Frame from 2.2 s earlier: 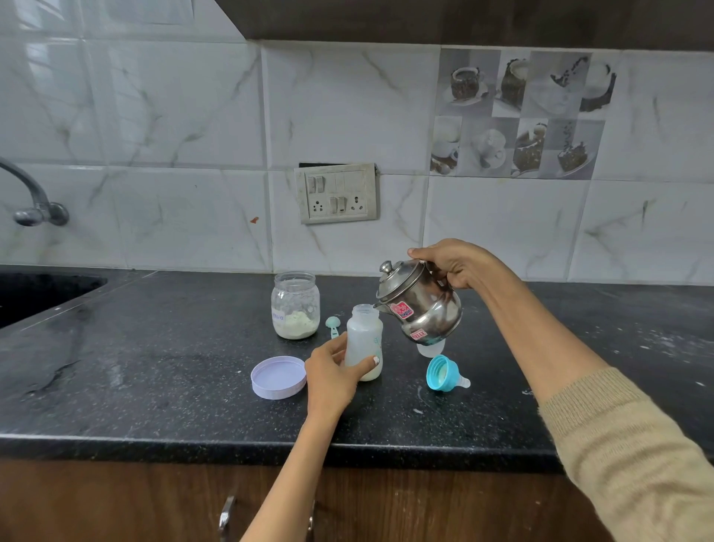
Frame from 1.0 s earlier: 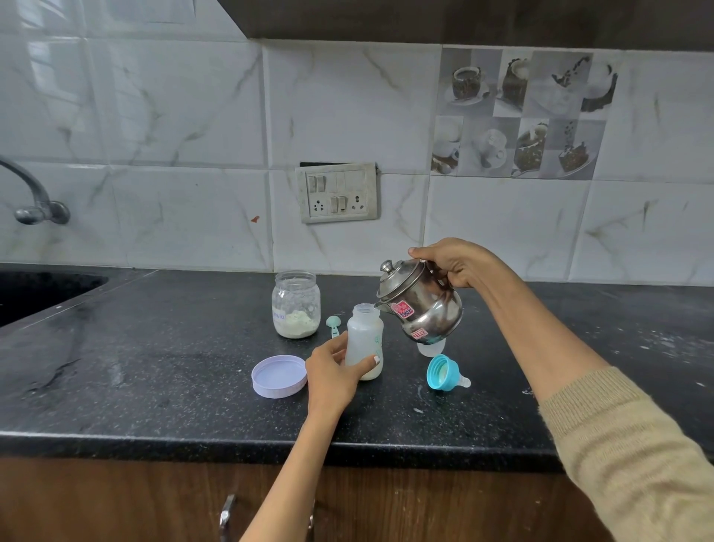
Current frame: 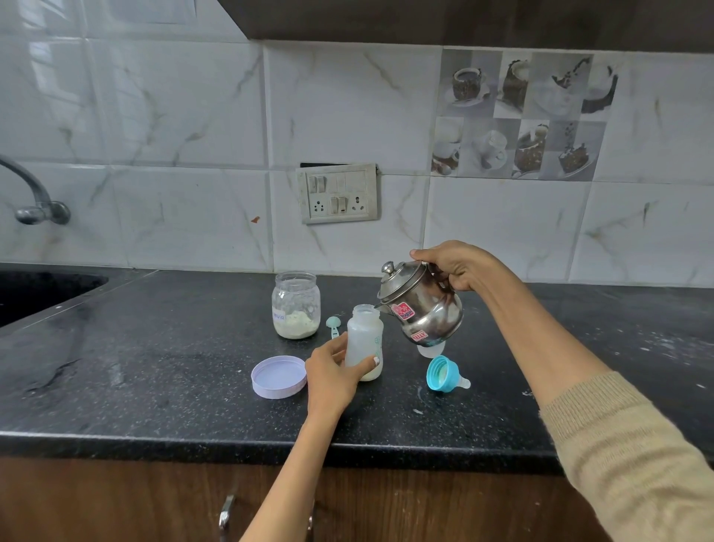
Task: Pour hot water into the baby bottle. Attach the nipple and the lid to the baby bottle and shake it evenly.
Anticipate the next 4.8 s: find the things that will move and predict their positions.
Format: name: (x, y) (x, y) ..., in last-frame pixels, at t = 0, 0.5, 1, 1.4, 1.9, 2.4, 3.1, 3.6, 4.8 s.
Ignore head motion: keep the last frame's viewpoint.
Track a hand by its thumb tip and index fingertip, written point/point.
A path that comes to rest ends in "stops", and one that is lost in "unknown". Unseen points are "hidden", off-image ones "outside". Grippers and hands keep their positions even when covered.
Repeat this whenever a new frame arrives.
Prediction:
steel kettle with pink stickers: (422, 303) (422, 302) (413, 306) (408, 276) (381, 272) (378, 291) (371, 293) (370, 294) (377, 302)
right hand: (407, 256)/(414, 267) (405, 255)/(408, 266) (409, 262)/(414, 271) (421, 240)/(424, 252) (403, 254)/(401, 256) (399, 281)/(399, 281) (394, 285)/(393, 285) (397, 285)/(395, 286) (442, 386)/(427, 347)

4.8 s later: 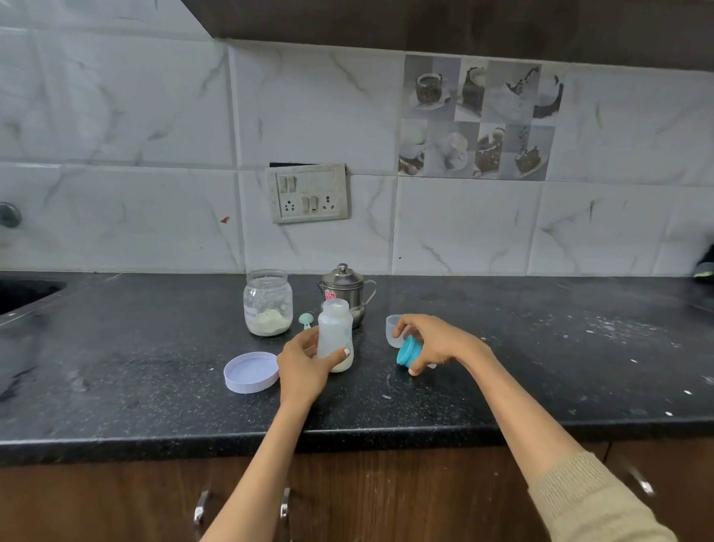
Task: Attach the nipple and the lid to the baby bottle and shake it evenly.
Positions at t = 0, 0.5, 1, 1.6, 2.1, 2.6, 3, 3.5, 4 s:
bottle nipple with teal ring: (412, 353) (347, 296) (335, 302) stops
clear plastic bottle cap: (397, 330) (397, 330) (397, 330) (397, 330) (397, 330) (397, 330) (397, 330) (383, 291) (347, 274)
right hand: (409, 373)/(395, 337) (362, 312)/(337, 287) (344, 311)/(321, 297) (346, 313)/(321, 301) (307, 294)/(344, 294) (322, 316)/(344, 300) (394, 322)/(401, 296) (374, 319)/(383, 282) (363, 294)/(327, 268)

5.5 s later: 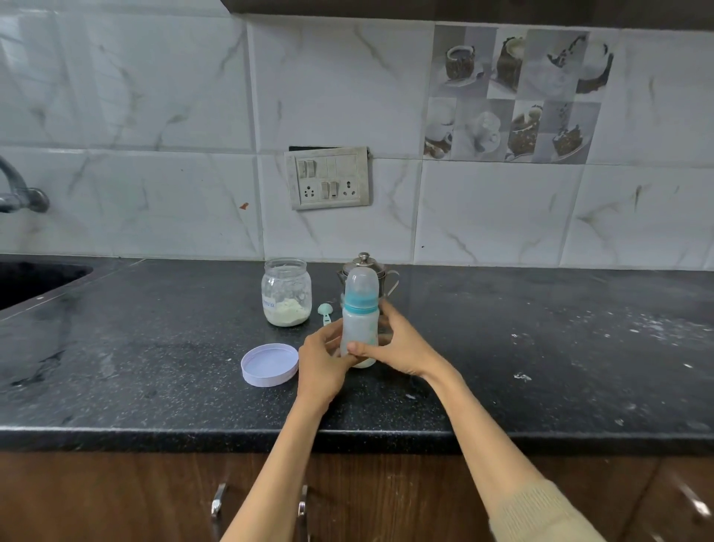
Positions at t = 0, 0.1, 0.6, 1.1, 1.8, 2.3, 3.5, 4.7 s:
translucent baby bottle: (360, 332) (361, 332) (377, 300) (380, 303) (383, 298) (379, 318) (377, 312) (373, 307)
bottle nipple with teal ring: (361, 298) (362, 298) (384, 262) (390, 266) (400, 264) (385, 280) (385, 276) (386, 272)
clear plastic bottle cap: (361, 283) (363, 283) (388, 246) (394, 251) (408, 249) (387, 266) (390, 261) (394, 257)
left hand: (365, 354)/(348, 320) (365, 355)/(351, 321) (321, 367)/(323, 323) (321, 360)/(325, 322) (325, 359)/(329, 322) stops
right hand: (348, 348)/(360, 299) (349, 343)/(358, 308) (369, 305)/(374, 275) (368, 308)/(378, 278) (371, 309)/(380, 280) (369, 316)/(380, 289) (365, 313)/(375, 287) (364, 307)/(375, 282)

